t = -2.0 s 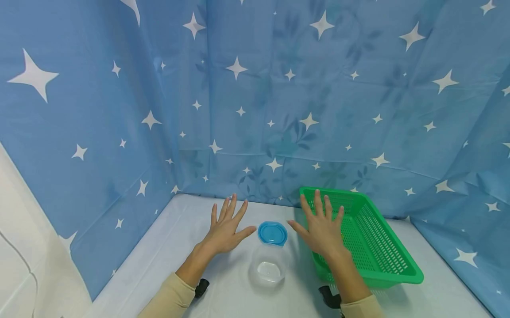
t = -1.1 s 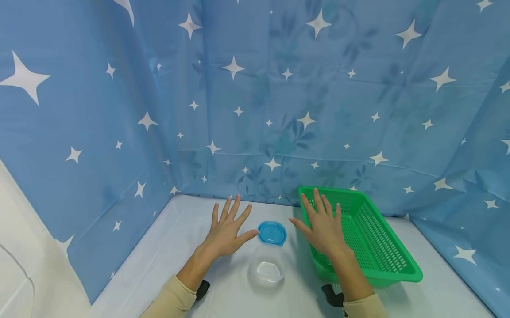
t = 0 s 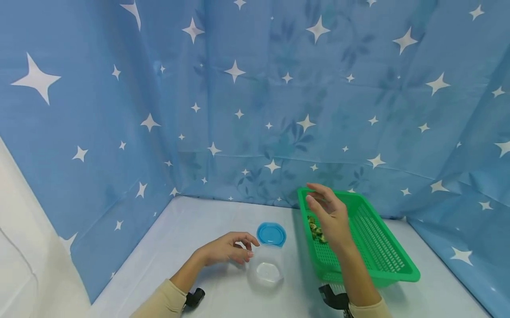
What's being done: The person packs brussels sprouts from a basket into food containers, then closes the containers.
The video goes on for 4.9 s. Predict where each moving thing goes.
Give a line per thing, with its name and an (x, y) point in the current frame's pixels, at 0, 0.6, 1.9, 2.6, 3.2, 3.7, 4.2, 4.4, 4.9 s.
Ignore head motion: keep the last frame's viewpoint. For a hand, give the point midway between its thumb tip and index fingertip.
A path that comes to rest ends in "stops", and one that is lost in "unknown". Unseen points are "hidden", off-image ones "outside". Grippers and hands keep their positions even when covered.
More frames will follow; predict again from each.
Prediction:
left hand: (259, 250) (259, 257) stops
right hand: (311, 193) (309, 178) (320, 174) (322, 186) (320, 205) (320, 215) (318, 221) stops

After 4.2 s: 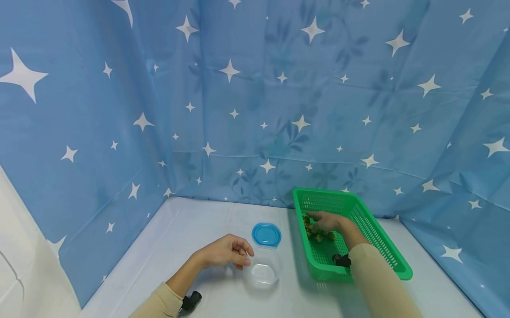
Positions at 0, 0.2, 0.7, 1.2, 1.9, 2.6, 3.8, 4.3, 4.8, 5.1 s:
green brussels sprout: (306, 219) (306, 219) (306, 219) (309, 223) (312, 225) (313, 226) (314, 216) (311, 208) (310, 201) (309, 195)
right hand: (313, 221) (313, 222) (316, 224) (317, 222) (317, 226) (316, 229) (314, 220) (312, 211) (310, 202) (310, 197)

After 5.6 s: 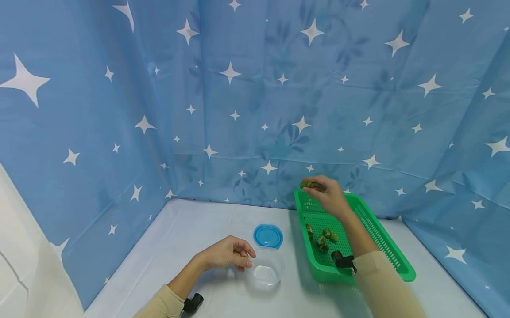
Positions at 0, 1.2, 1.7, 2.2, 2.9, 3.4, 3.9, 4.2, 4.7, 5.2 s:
green brussels sprout: (305, 185) (294, 195) (297, 203) (296, 206) (277, 224) (272, 237) (269, 248) (267, 252) (265, 259) (263, 264)
right hand: (308, 186) (298, 199) (301, 206) (301, 209) (282, 226) (276, 241) (273, 249) (271, 252) (270, 257) (268, 264)

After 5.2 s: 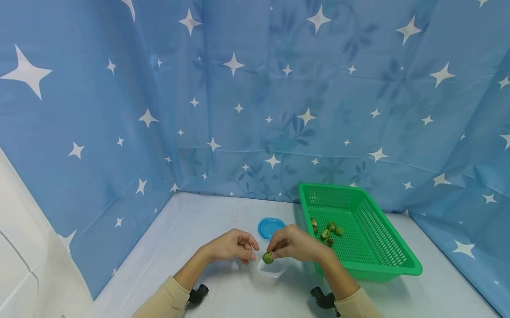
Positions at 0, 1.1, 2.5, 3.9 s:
right hand: (273, 258) (269, 265) (266, 265) (274, 237)

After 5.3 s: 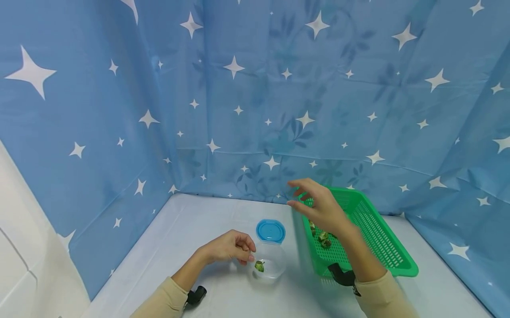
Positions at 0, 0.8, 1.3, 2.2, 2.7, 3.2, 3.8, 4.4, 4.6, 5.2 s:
right hand: (292, 195) (308, 184) (314, 186) (316, 199) (319, 210) (319, 213) (318, 223) (317, 226) (318, 227) (318, 231)

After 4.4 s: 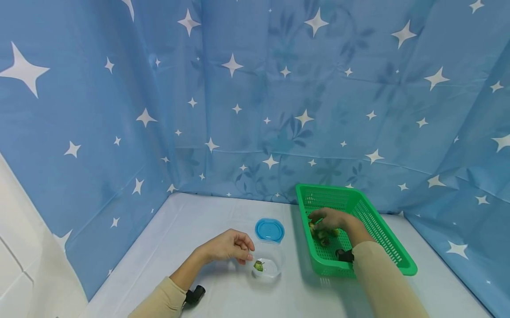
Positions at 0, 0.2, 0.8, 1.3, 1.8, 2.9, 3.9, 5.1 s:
small yellowish brussels sprout: (312, 226) (312, 226) (314, 229) (315, 231) (315, 232) (314, 227) (312, 216) (308, 188)
right hand: (316, 225) (316, 226) (317, 230) (320, 232) (321, 234) (317, 227) (317, 217) (316, 188)

